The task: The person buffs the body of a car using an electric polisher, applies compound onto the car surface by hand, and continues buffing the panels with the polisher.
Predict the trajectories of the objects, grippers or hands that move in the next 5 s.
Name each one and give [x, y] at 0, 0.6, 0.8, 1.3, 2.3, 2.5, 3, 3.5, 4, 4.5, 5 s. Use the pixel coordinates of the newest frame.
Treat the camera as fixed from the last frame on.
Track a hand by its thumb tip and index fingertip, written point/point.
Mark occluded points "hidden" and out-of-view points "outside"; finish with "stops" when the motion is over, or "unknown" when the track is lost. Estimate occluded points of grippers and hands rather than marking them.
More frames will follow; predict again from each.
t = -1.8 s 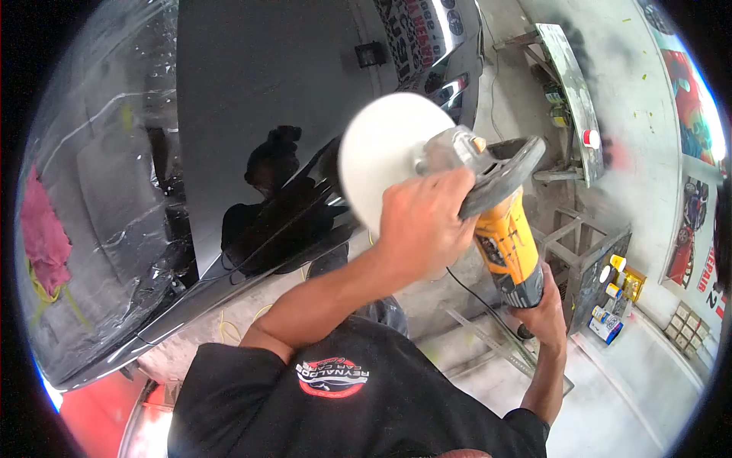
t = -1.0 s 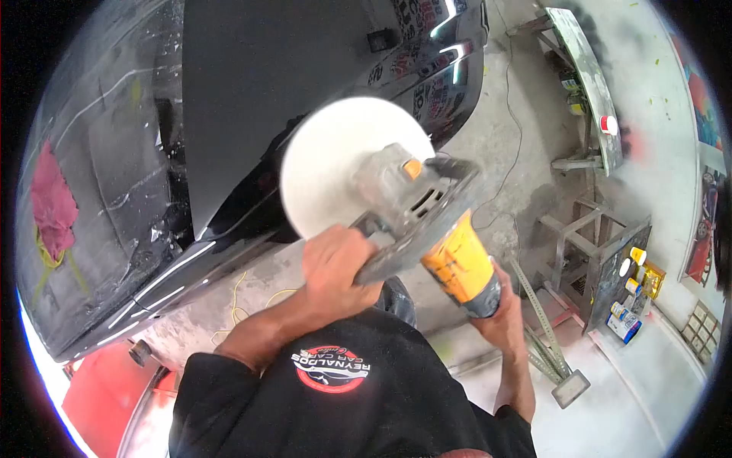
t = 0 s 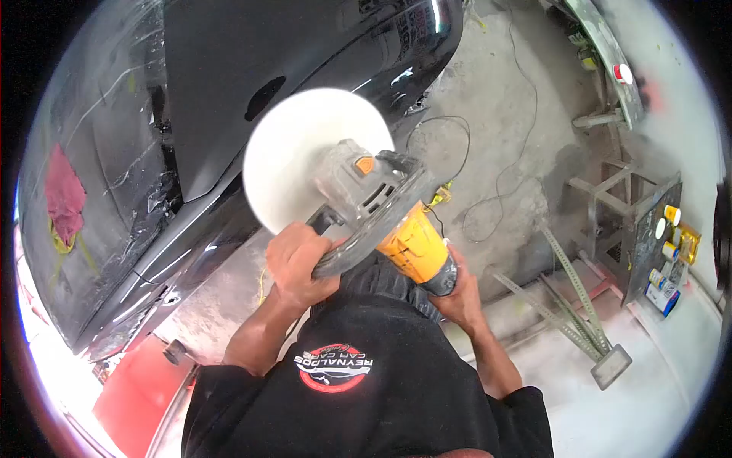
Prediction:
yellow electric polisher with white pad: [372, 197] [441, 182] [398, 216] [287, 300] [347, 248] [409, 206] [336, 244] [293, 281] [403, 215] [314, 269] [379, 230]
left hand: [335, 243]/[332, 243] [436, 191]/[437, 175] [386, 253]/[372, 253] [268, 340]/[260, 347] [325, 280]/[321, 280] [397, 221]/[392, 214] [318, 290]/[314, 294] [287, 329]/[288, 329] [400, 236]/[402, 233] [321, 304]/[320, 309] [380, 259]/[386, 257]
right hand: [428, 290]/[449, 243] [440, 272]/[464, 243] [422, 298]/[444, 266] [348, 342]/[357, 315] [355, 309]/[379, 286] [393, 281]/[416, 259] [351, 301]/[371, 278] [309, 321]/[325, 297] [367, 276]/[386, 254] [319, 317]/[333, 293] [356, 292]/[373, 269]

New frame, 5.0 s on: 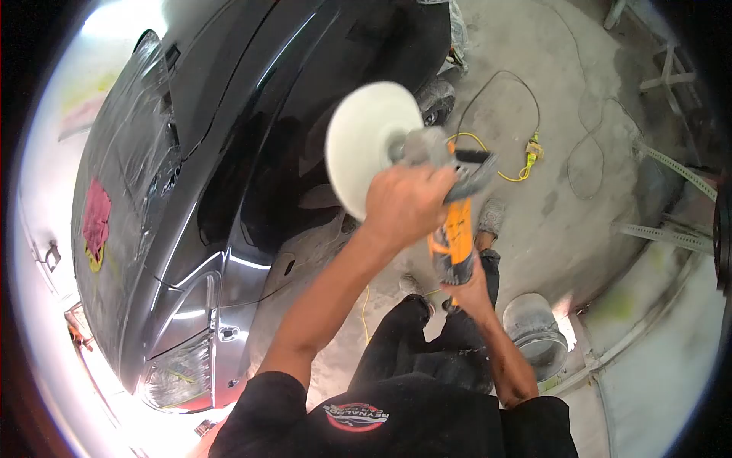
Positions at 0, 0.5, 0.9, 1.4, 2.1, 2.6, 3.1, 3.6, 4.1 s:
yellow electric polisher with white pad: [435, 172] [483, 51] [473, 11] [330, 291] [312, 290] [352, 253] [335, 289] [341, 258] [284, 329]
left hand: [439, 195]/[442, 183] [489, 35]/[486, 13] outside [316, 344]/[299, 346] [301, 342]/[292, 345] [351, 291]/[349, 285] [341, 313]/[339, 310] [330, 307]/[325, 305] [273, 372]/[269, 370]
right hand: [441, 284]/[457, 248] [512, 192]/[529, 148] [528, 159]/[541, 114] [396, 343]/[410, 313] [362, 338]/[373, 309] [364, 321]/[381, 296] [341, 348]/[358, 323] [366, 324]/[384, 299] [337, 373]/[348, 347]

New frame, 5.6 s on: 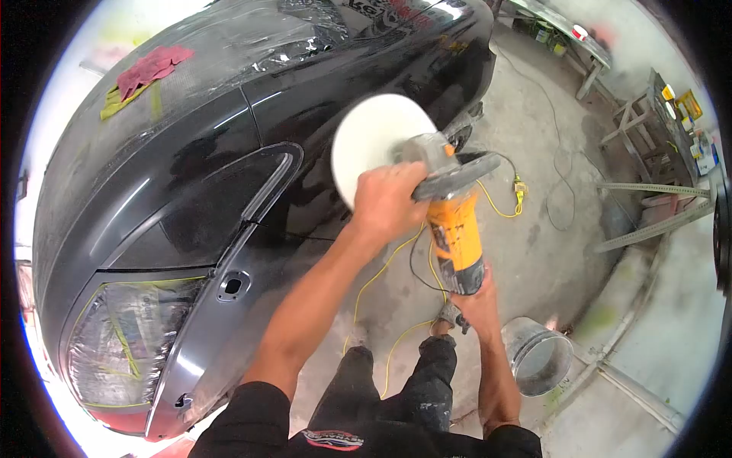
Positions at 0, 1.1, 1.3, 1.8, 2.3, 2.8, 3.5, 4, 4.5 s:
yellow electric polisher with white pad: [438, 177] [460, 142] [475, 121] [452, 96] [485, 24] [509, 4] [478, 25] outside outside
left hand: [423, 194]/[418, 185] [463, 149]/[454, 132] [479, 120]/[470, 105] [451, 90]/[445, 72] [484, 7]/[478, 1] outside outside outside outside
right hand: [452, 294]/[471, 259] [509, 263]/[517, 220] [513, 249]/[524, 210] [534, 223]/[538, 175] [589, 98]/[569, 74] [589, 59]/[575, 47] [584, 67]/[562, 47] [565, 41]/[553, 30] [573, 43]/[558, 28]

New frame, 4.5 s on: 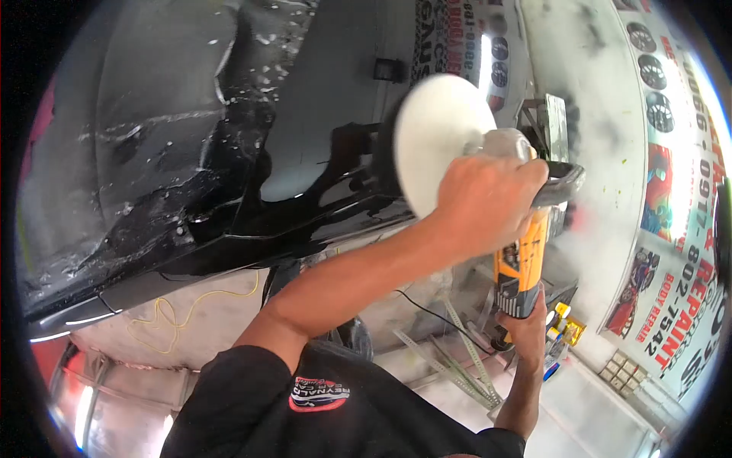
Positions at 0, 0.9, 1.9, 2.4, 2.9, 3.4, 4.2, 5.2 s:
yellow electric polisher with white pad: [509, 177] [483, 115] [481, 192] [502, 189] [468, 199] [517, 204] [501, 232] [502, 220]
left hand: [525, 206]/[526, 182] [514, 158]/[502, 130] [491, 247]/[491, 222] [514, 200]/[517, 183] [457, 241]/[447, 243] [535, 218]/[525, 211] [507, 265]/[506, 255] [512, 240]/[511, 230]
right hand: [503, 314]/[523, 280] [513, 288]/[538, 239] [480, 321]/[501, 285] [487, 298]/[506, 267] [495, 293]/[508, 248] [529, 292]/[536, 255] [507, 321]/[521, 288] [513, 312]/[524, 276]

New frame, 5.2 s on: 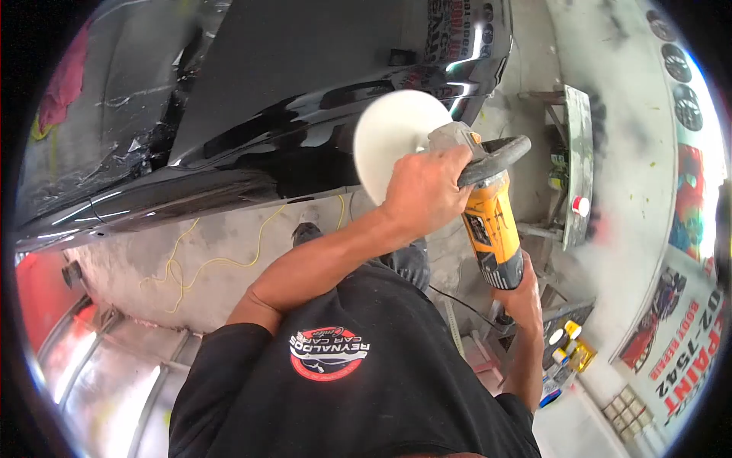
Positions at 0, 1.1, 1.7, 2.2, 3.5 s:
yellow electric polisher with white pad: [469, 169] [538, 134] [559, 118] [545, 104] [263, 355]
left hand: [467, 181]/[462, 166] [555, 141]/[556, 129] [575, 112]/[572, 100] [545, 125]/[532, 118] [269, 378]/[269, 384]
right hand: [495, 288]/[511, 249] [560, 236]/[562, 201] [569, 215]/[572, 189] [602, 225]/[608, 170] [399, 362]/[353, 335]

